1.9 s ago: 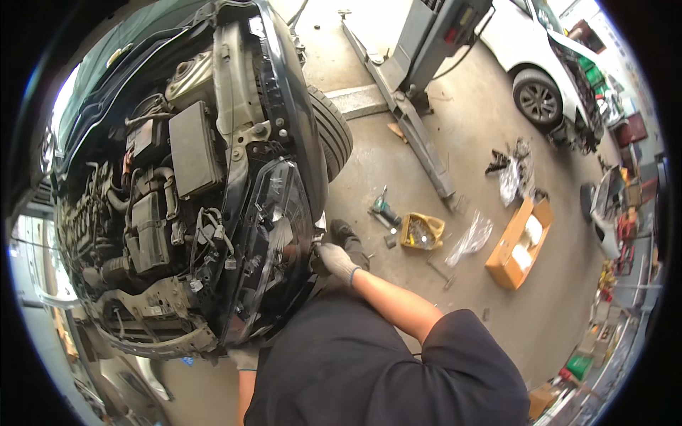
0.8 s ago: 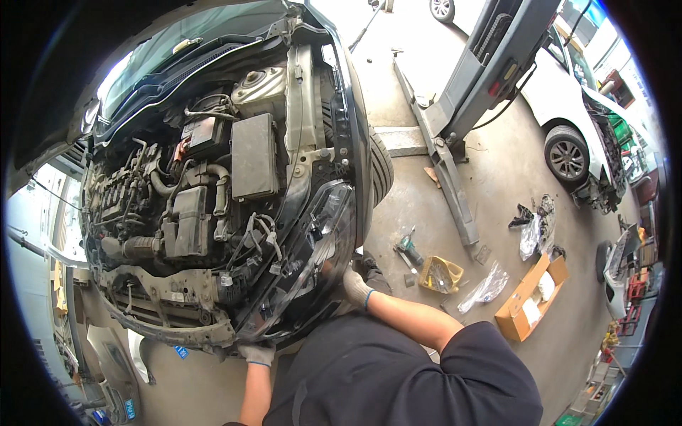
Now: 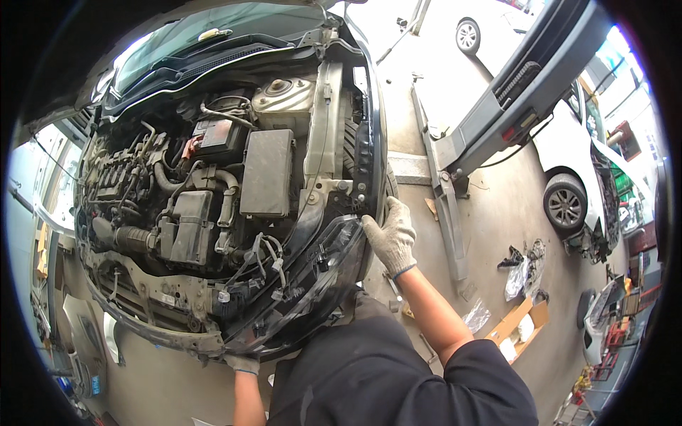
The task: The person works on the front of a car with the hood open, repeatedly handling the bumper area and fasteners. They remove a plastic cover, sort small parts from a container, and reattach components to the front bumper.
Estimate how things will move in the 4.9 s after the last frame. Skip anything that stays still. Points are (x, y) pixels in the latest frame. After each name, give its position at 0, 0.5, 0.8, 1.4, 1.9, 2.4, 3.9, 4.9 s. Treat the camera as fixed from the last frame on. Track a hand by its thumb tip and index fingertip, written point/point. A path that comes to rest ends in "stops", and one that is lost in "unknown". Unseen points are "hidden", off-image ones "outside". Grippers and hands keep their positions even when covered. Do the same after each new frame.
wiring harness with connectors: (266, 259) (266, 259) (266, 259) (266, 259) (266, 259) (266, 259) (247, 249) (253, 257)
left hand: (224, 336)/(233, 319) (250, 333)/(243, 320) (223, 336)/(233, 319) (229, 351)/(240, 338) (225, 346)/(231, 329) (234, 340)/(235, 329) (241, 240)/(255, 229) (244, 315)/(229, 316)
right hand: (367, 218)/(393, 198) (350, 208)/(389, 187) (354, 208)/(392, 185) (356, 200)/(394, 178) (368, 192)/(396, 171) (366, 187)/(388, 169) (350, 198)/(388, 177) (364, 193)/(399, 170)

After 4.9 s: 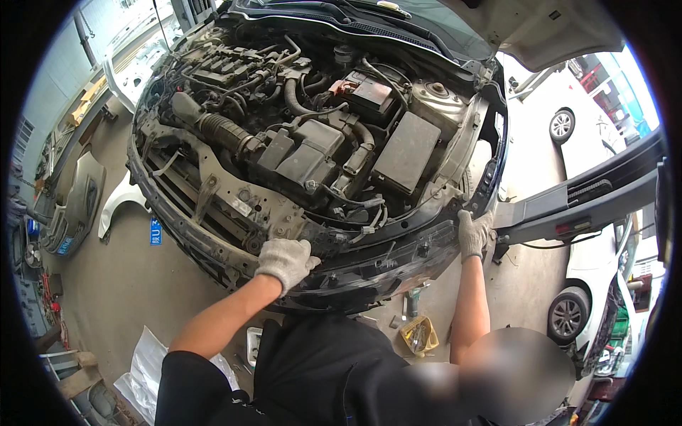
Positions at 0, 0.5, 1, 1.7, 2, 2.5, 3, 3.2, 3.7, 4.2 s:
car headlight assembly: (382, 269) (378, 275) (387, 267) (391, 266) (393, 263) (398, 264) (401, 263) (402, 264) (404, 256) (386, 262)
left hand: (318, 261)/(298, 255) (316, 267)/(294, 261) (308, 267)/(289, 260) (292, 269)/(279, 261) (294, 270)/(278, 262) (291, 272)/(278, 263) (287, 270)/(276, 262) (288, 269)/(277, 263) (275, 265)/(263, 257) (271, 260)/(258, 253)
right hand: (463, 212)/(492, 210) (463, 215)/(479, 223) (456, 224)/(477, 223) (457, 218)/(481, 219) (455, 225)/(466, 215) (456, 221)/(464, 223) (458, 216)/(463, 222) (458, 217)/(463, 222) (480, 220)/(474, 206) (455, 218)/(454, 215)

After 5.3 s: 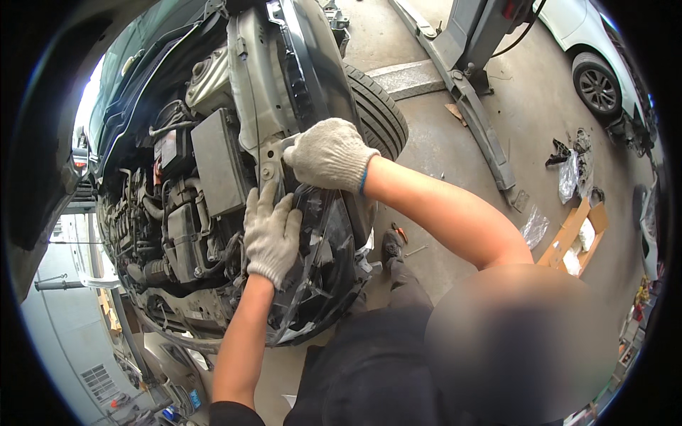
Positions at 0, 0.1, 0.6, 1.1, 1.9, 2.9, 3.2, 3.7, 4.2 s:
car headlight assembly: (315, 261) (316, 262) (316, 253) (296, 267) (293, 265) (353, 260) (353, 264) (366, 257) (369, 264)
left hand: (293, 215)/(286, 200) (297, 211)/(291, 198) (296, 207)/(287, 196) (284, 209)/(278, 197) (284, 210)/(280, 198) (308, 228)/(296, 223) (308, 220)/(295, 223) (314, 230)/(297, 220) (312, 222)/(300, 220)
right hand: (306, 167)/(309, 159) (306, 167)/(312, 158) (365, 264)/(367, 264) (353, 268)/(367, 257) (355, 270)/(365, 241) (348, 176)/(342, 189) (346, 174)/(340, 190) (346, 177)/(344, 196) (361, 187)/(356, 202)

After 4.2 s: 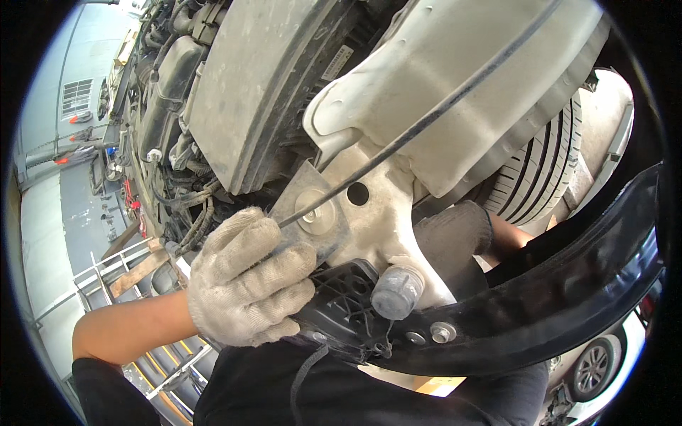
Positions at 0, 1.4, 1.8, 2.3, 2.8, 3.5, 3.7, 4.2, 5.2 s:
car headlight assembly: (328, 325) (344, 323) (338, 314) (317, 279) (305, 256) stops
left hand: (303, 324)/(299, 284) (300, 323)/(300, 288) (301, 315)/(303, 279) (306, 289)/(309, 270) (210, 335)/(203, 333) (248, 316)/(250, 316) (235, 299)/(238, 300) (183, 256)/(186, 258) (139, 180)/(142, 180)
right hand: (412, 291)/(390, 287) (449, 189)/(445, 190) (464, 175)/(459, 175) (480, 273)/(474, 267) (366, 330)/(386, 320) (191, 272)/(190, 262) (190, 243)/(199, 239) (173, 179)/(183, 175) (155, 166)/(161, 167)

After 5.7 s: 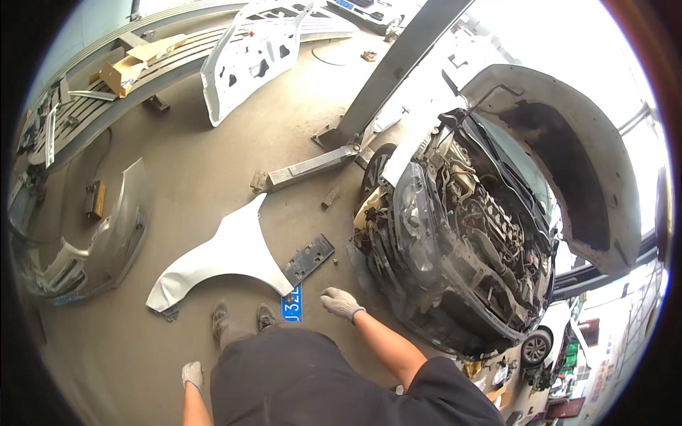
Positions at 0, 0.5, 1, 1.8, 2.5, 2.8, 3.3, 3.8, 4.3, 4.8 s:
left hand: (196, 363)/(201, 368) (172, 274)/(170, 278) (239, 273)/(236, 275) (338, 338)/(335, 335) (396, 358)/(386, 356) (315, 383)/(310, 386) (364, 296)/(355, 295) (346, 322)/(343, 323) (383, 328)/(377, 330) (428, 407)/(422, 406)
right hand: (323, 297)/(323, 296) (313, 393)/(310, 397) (273, 425)/outside outside (446, 397)/(441, 398) (440, 386)/(436, 388) (444, 355)/(440, 357) (422, 412)/(417, 414) outside (414, 423)/(409, 424)

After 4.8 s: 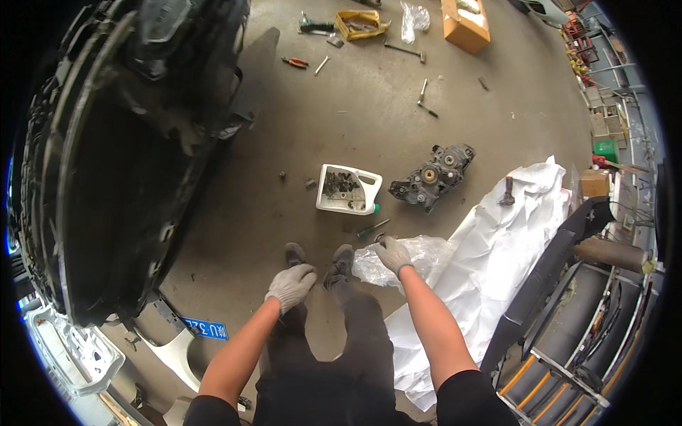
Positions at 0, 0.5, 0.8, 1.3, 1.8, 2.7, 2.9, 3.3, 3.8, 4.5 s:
left hand: (311, 274)/(312, 271) (323, 157)/(324, 155) (325, 154)/(325, 150) (326, 155)/(324, 152) (325, 157)/(323, 153) (337, 161)/(335, 161) (336, 156)/(336, 157) (328, 148)/(329, 148) stops
right hand: (379, 248)/(382, 245) (347, 192)/(344, 184) (341, 205)/(341, 202) (336, 200)/(333, 199) (340, 188)/(342, 187) (338, 166)/(337, 164) (337, 162)/(337, 159) (337, 184)/(339, 183) (331, 197)/(335, 193) (345, 188)/(343, 187)

